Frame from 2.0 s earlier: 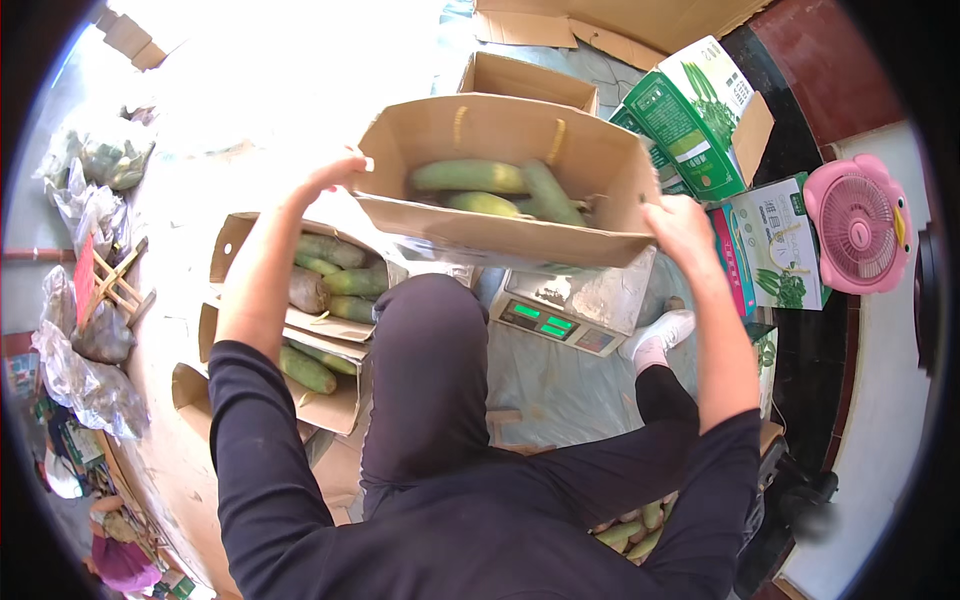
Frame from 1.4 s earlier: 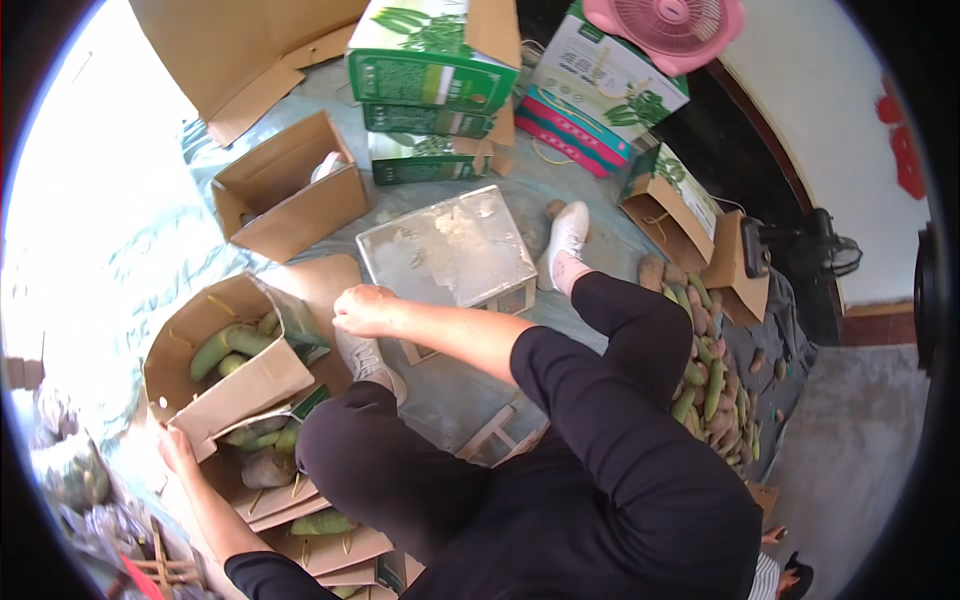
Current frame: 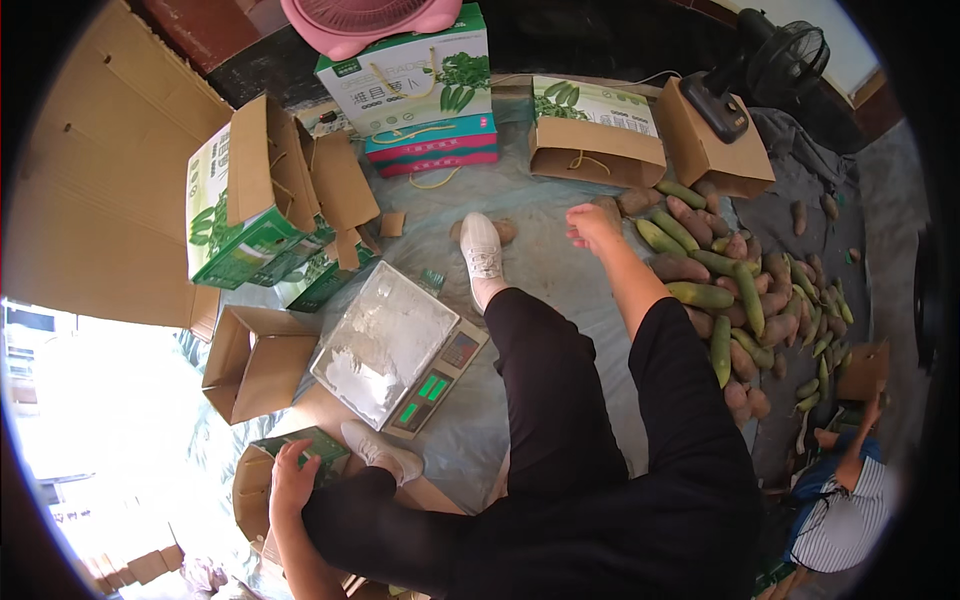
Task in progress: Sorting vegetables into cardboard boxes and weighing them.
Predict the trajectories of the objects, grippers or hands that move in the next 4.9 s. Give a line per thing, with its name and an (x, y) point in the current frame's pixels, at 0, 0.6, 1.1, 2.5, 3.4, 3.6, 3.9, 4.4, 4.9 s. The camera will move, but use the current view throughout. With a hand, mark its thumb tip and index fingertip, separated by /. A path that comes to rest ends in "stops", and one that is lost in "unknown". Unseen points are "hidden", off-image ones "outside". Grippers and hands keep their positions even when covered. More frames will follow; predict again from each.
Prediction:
open cardboard gift box with yellow handles: (595, 133) (591, 126) (595, 127) (636, 321) (332, 314) (331, 355) (337, 363) (346, 356) (346, 356)
left hand: (315, 461)/(308, 442) (309, 455)/(304, 444) (311, 451)/(306, 438) (309, 457)/(302, 445) (286, 461)/(269, 445) unknown
right hand: (565, 217)/(565, 214) (557, 146)/(564, 147) (583, 124)/(586, 125) (646, 365)/(648, 346) (424, 325)/(408, 314) (397, 351)/(388, 353) (399, 351)/(390, 350) (524, 270)/(515, 259) (575, 425)/(570, 424)

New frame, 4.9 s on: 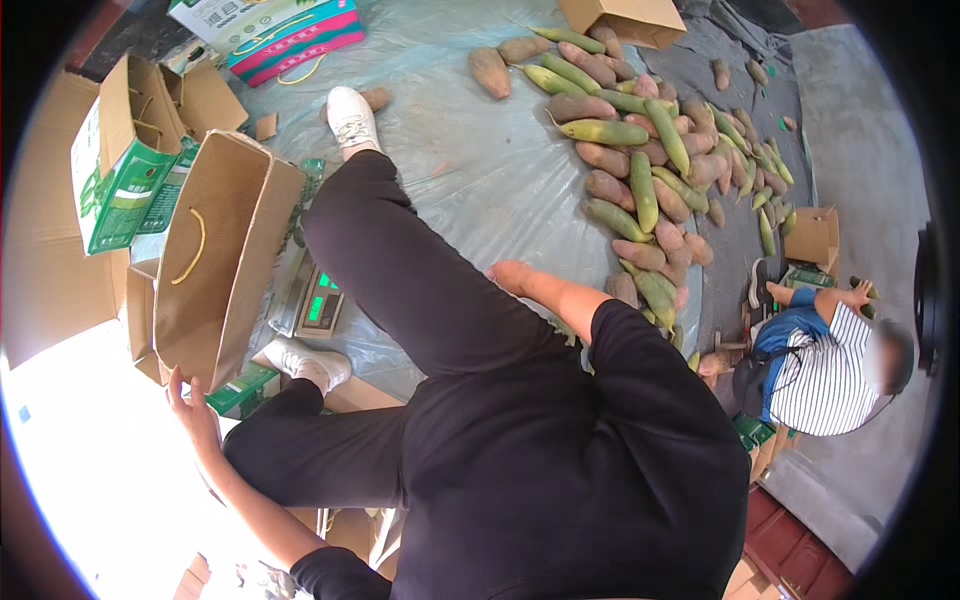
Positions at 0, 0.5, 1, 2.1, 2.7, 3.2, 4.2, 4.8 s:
long green radish: hidden hidden hidden (596, 353) (596, 353) (590, 363) (588, 284) (212, 129)
left hand: (191, 380)/(176, 366) (191, 376)/(176, 365) (189, 370)/(174, 359) (189, 371)/(176, 360) (192, 375)/(176, 364) (197, 375)/(183, 363) (227, 380)/(219, 375) (227, 376)/(225, 372)
right hand: (494, 284)/(490, 285) (502, 277)/(501, 275) (538, 287)/(536, 288) (605, 317)/(607, 305) (600, 313)/(604, 303) (581, 332)/(578, 319) (598, 271)/(596, 255) (278, 35)/(267, 1)

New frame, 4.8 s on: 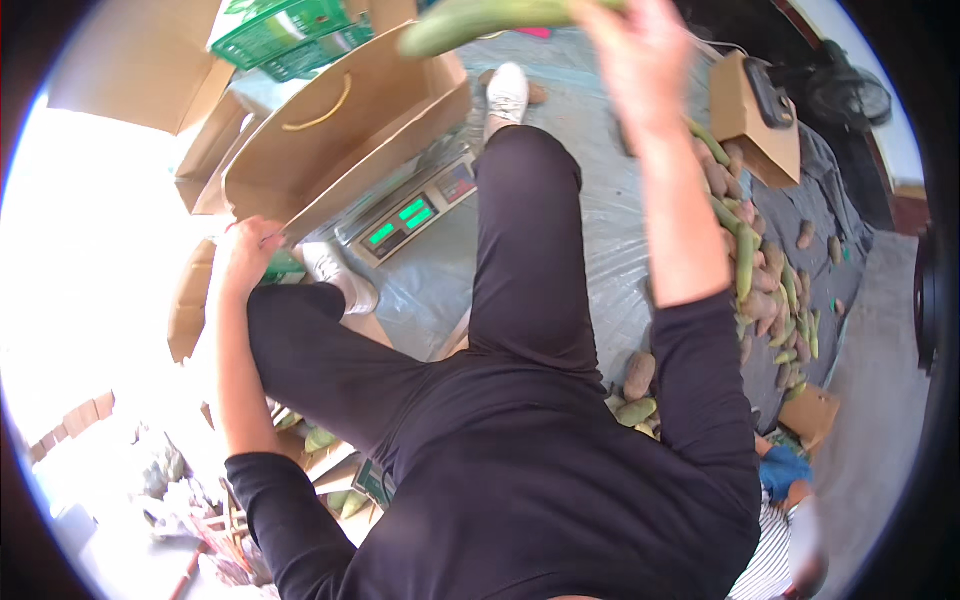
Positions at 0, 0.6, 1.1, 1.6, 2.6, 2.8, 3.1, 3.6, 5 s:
long green radish: (487, 18) hidden hidden hidden hidden hidden hidden (363, 153) (363, 153)
dark green radish with yellow tip: (666, 304) (666, 304) hidden hidden (657, 319) (657, 319) (659, 277) (651, 101) hidden
left hand: (278, 240)/(277, 235) (269, 246)/(274, 233) (267, 244)/(267, 236) (261, 252)/(269, 220) (252, 254)/(258, 227) (259, 253)/(266, 226) (263, 255)/(268, 225) (281, 250)/(279, 215) (271, 238)/(272, 214)
right hand: (579, 0)/outside (349, 133)/(342, 127) (646, 204)/(647, 200) (658, 281)/(663, 280) (634, 305)/(632, 298) (631, 314)/(629, 308) (647, 281)/(662, 263) (692, 113)/(713, 102) (641, 324)/(646, 322)

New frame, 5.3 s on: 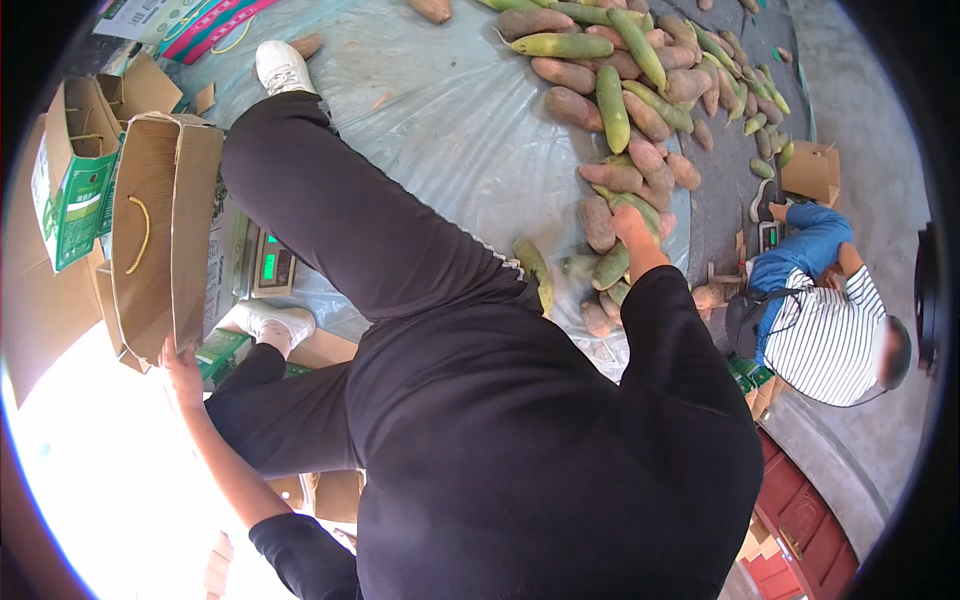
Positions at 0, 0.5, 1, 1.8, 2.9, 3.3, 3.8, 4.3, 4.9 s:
plump brown root vegetable: (597, 222) (597, 222) (578, 239) (565, 244) (107, 213) hidden hidden hidden (201, 290)
left hand: (188, 348)/(171, 332) (185, 349)/(168, 337) (185, 350)/(167, 338) (191, 352)/(174, 337) (202, 344)/(194, 333) (202, 346)/(194, 335) (195, 349)/(186, 337) (196, 353)/(185, 339) (196, 368)/(189, 351)
right hand: (604, 217)/(613, 216) (596, 231)/(614, 222) (583, 260)/(595, 228) (571, 248)/(563, 229) (121, 254)/(73, 198) (171, 302)/(158, 284) (295, 32)/(296, 18) (515, 77)/(521, 66) (499, 68)/(507, 55)

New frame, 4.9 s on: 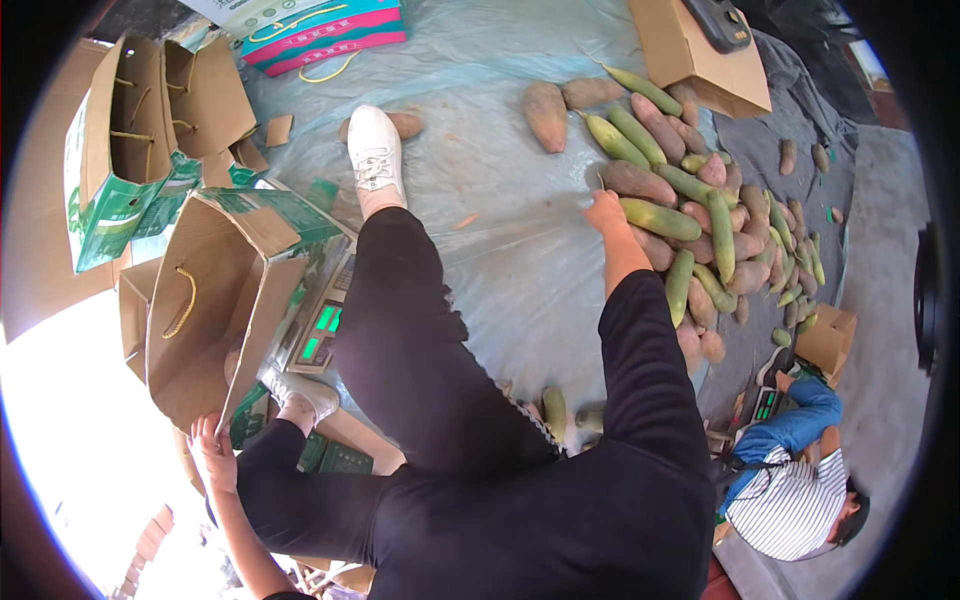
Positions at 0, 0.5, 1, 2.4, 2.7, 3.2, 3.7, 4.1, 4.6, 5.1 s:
light green radish with thin root: (657, 219) (657, 223) (665, 238) hidden (247, 303) stops
left hand: (220, 433)/(216, 418) (223, 432)/(219, 420) (230, 419)/(224, 410) (236, 430)/(219, 410) (234, 433)/(223, 414) (221, 424)/(208, 408) (206, 416)/(199, 406) (209, 416)/(209, 405) stops
right hand: (584, 211)/(595, 195) (592, 211)/(594, 212) (615, 248)/(616, 251) (141, 399)/(148, 379) (176, 403)/(174, 386) (501, 213)/(502, 210) (554, 209)/(563, 199) (552, 146)/(571, 127) (528, 143)/(565, 107) (516, 127)/(553, 113)

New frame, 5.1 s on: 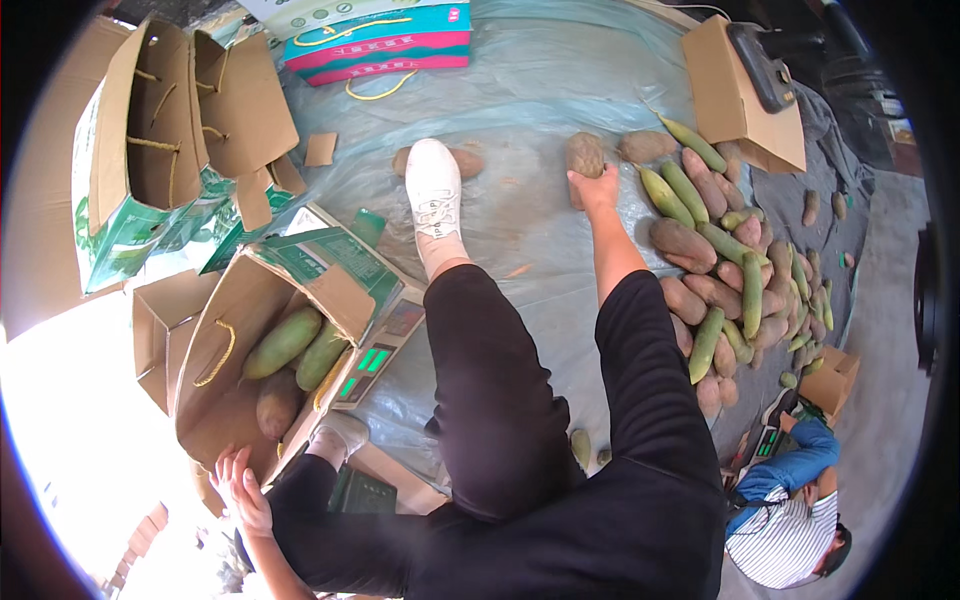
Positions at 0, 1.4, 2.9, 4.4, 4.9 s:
tapered reddish-brown root vegetable: (585, 160) (210, 420) hidden hidden hidden
left hand: (246, 469)/(244, 452) (259, 476)/(240, 456) (224, 457)/(213, 437) stops
right hand: (569, 172)/(605, 159) (258, 439)/(218, 361) (590, 409)/(592, 399) (693, 354)/(717, 348) (683, 350)/(708, 345)

